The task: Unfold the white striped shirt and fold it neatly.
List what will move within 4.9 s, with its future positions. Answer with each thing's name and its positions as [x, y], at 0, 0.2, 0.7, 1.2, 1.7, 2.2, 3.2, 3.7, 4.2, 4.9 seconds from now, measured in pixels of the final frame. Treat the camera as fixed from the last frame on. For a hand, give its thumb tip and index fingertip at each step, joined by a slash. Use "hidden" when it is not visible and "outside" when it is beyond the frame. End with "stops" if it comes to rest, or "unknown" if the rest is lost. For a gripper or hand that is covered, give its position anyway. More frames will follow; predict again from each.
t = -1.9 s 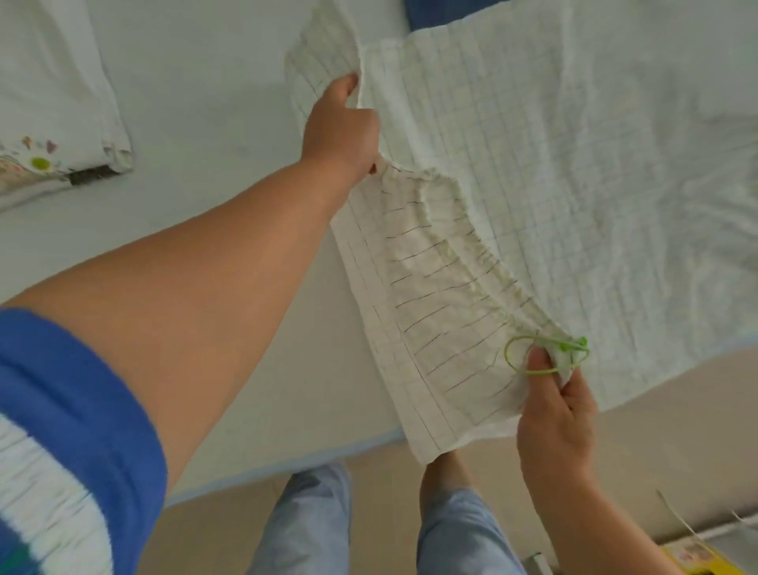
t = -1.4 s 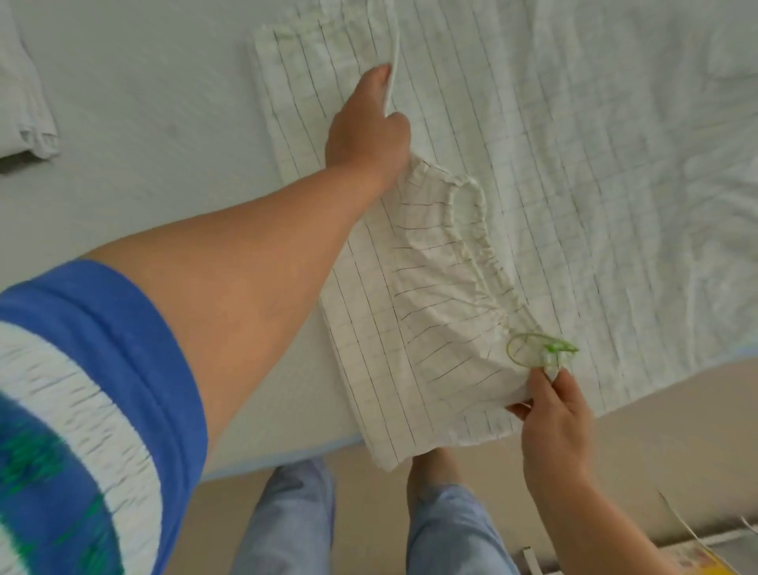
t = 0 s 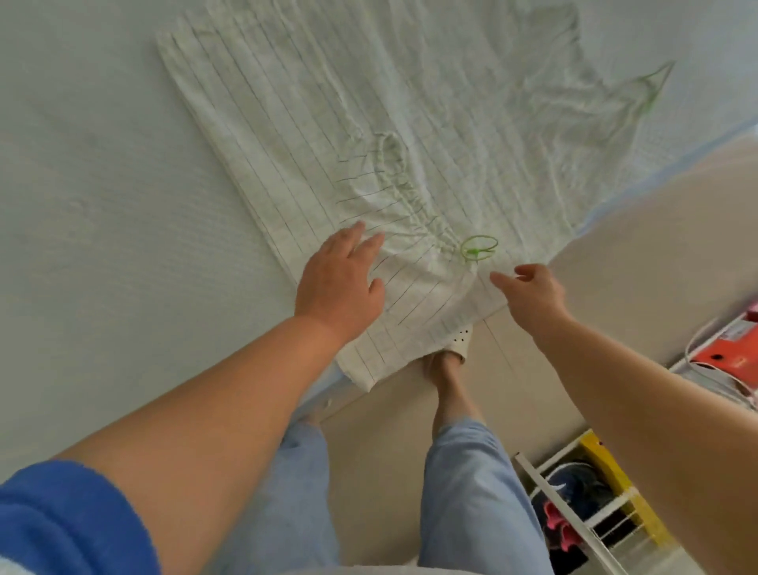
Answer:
white striped shirt: [409, 154] [417, 150] [435, 126] [376, 149] [337, 167] [347, 184] [370, 203] [377, 217] [387, 239] [403, 269]
left hand: [381, 272]/[381, 225] [440, 250]/[425, 203] [458, 267]/[430, 207] [328, 180]/[348, 191] [350, 256]/[346, 262] [356, 251]/[317, 214] [401, 268]/[361, 222] [388, 280]/[361, 222] [409, 349]/[390, 299] [393, 360]/[379, 315]
right hand: [494, 265]/[515, 264] [543, 224]/[564, 220] [596, 141]/[600, 151] [427, 214]/[429, 218] [410, 349]/[390, 317] [445, 318]/[446, 257] [494, 281]/[497, 275] [515, 300]/[509, 294] [497, 301]/[507, 252] [522, 292]/[513, 290]

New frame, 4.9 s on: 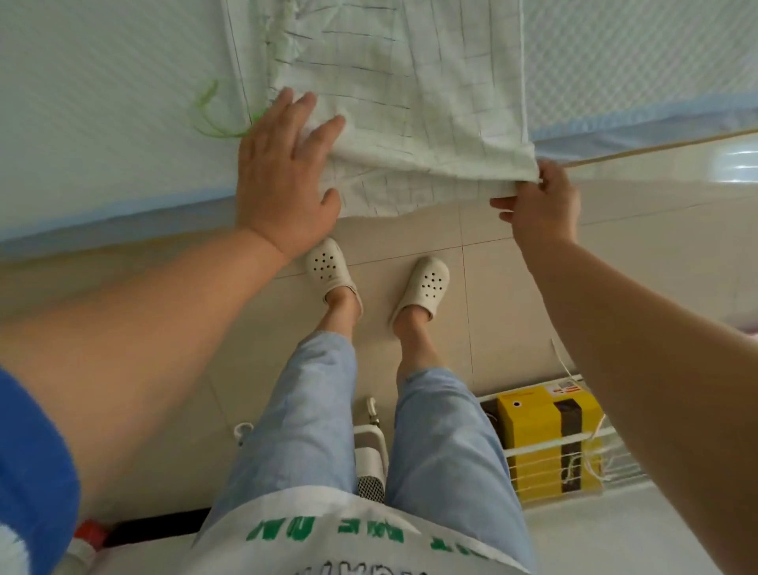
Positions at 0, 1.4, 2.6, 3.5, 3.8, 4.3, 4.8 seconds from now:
white striped shirt: [385, 59] [394, 100] outside outside outside outside outside
left hand: [327, 185]/[329, 114] [301, 226]/[294, 222] [399, 102]/[380, 41] [367, 1]/outside outside outside [463, 8]/outside
right hand: [523, 174]/[514, 166] [530, 177]/[517, 163] [507, 170]/[512, 159] outside outside outside [497, 177]/[506, 127]

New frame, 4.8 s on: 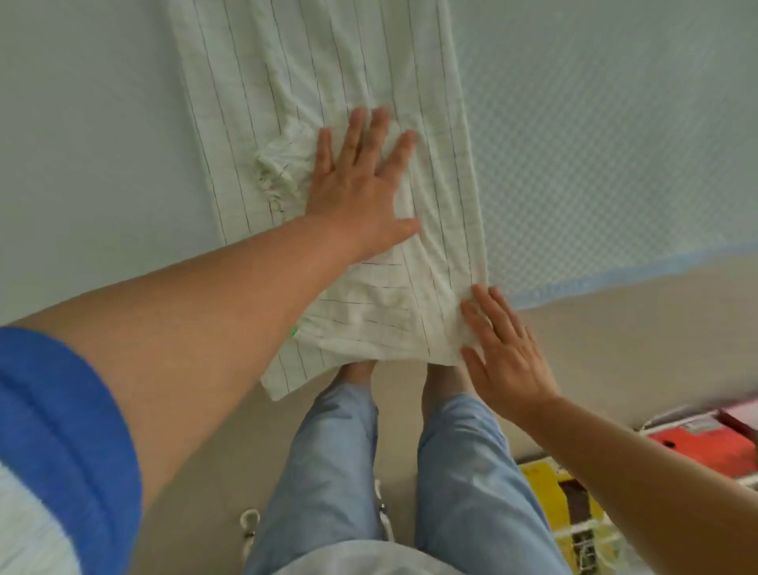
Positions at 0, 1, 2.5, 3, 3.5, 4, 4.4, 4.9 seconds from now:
white striped shirt: [343, 148] [353, 181] [358, 169] [360, 163] [351, 121] [311, 85] [312, 178] [348, 211]
left hand: [418, 220]/[409, 125] [499, 278]/[502, 238] outside outside outside outside [126, 282]/[129, 272] [263, 310]/[250, 316]
right hand: [461, 345]/[466, 300] [504, 356]/[492, 354] outside outside outside outside [489, 196]/[471, 173] [444, 287]/[468, 249]

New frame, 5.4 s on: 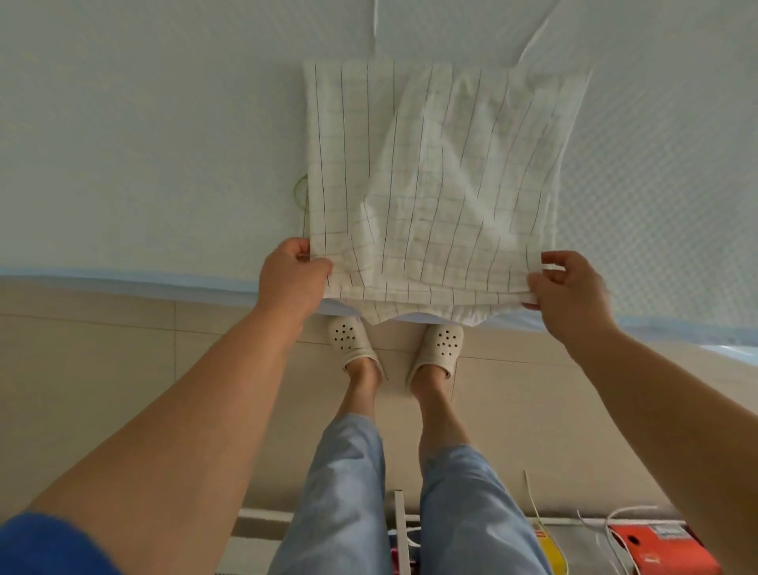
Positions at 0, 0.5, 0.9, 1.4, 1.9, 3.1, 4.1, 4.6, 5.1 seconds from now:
white striped shirt: [432, 190] [434, 195] [434, 191] [433, 195] [429, 197] [428, 192] [427, 206] stops
left hand: [328, 260]/[327, 246] [316, 217]/[301, 193] [327, 63]/[315, 98] [314, 69]/[319, 102] [358, 138]/[309, 146] [322, 268]/[319, 253] [441, 194]/[417, 95] [391, 117]/[359, 62] [358, 67]/[337, 81]
right hand: [529, 272]/[535, 256] [530, 252]/[553, 231] [559, 78]/[561, 113] [567, 83]/[572, 142] [538, 142]/[553, 162] [540, 308]/[529, 307] [558, 70]/[564, 74] [499, 117]/[528, 76] [512, 61]/[514, 69]

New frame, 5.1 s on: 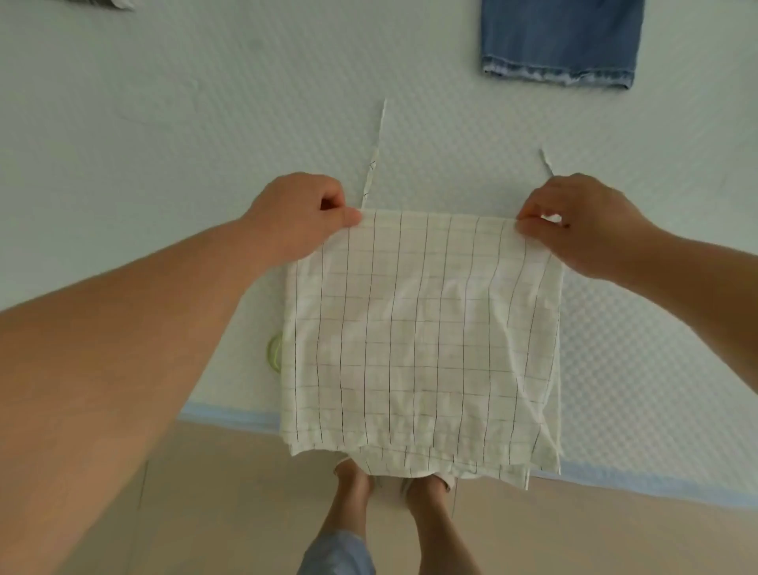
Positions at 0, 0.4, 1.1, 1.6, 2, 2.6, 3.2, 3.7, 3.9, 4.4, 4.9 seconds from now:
white striped shirt: [424, 338] [422, 338] [422, 338] [424, 352] [423, 356] [423, 343] [352, 470] [282, 148] [293, 140] [291, 142] [277, 117]
left hand: [362, 210]/[340, 222] [407, 254]/[399, 205] [318, 474]/[351, 409] [307, 406]/[287, 409] [304, 419]/[290, 433] [329, 426]/[326, 417] outside [144, 61]/[139, 64] [170, 22]/[170, 57] [229, 40]/[202, 52] [244, 96]/[247, 60]
right hand: [516, 214]/[518, 222] [471, 246]/[476, 206] [530, 470]/[507, 397] [508, 425]/[533, 429] [531, 432]/[538, 441] [509, 407]/[527, 394] [669, 428]/[596, 395] [409, 63]/[415, 80] [395, 40]/[403, 68] [342, 37]/[359, 16] [340, 125]/[363, 101]

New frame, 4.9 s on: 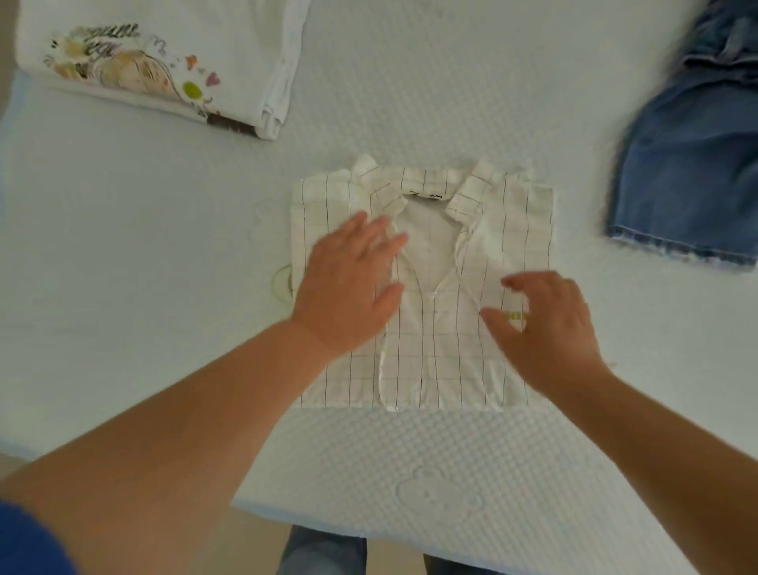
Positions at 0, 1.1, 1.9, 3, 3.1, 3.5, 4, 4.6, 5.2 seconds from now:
white striped shirt: [424, 290] [425, 307] [421, 290] [413, 280] [413, 280] [422, 283] [437, 293] [224, 207] outside
left hand: [397, 271]/[397, 226] [411, 307]/[425, 318] [329, 182]/[309, 193] [379, 371]/[361, 306] [376, 379]/[348, 305] [323, 297]/[307, 300] [335, 286]/[337, 303] [23, 147]/[41, 155] outside
right hand: [482, 302]/[499, 271] [447, 360]/[447, 338] [524, 180]/[529, 198] [454, 358]/[478, 297] [472, 378]/[495, 313] [502, 285]/[532, 287] [521, 296]/[528, 299] [394, 184]/[401, 205] outside

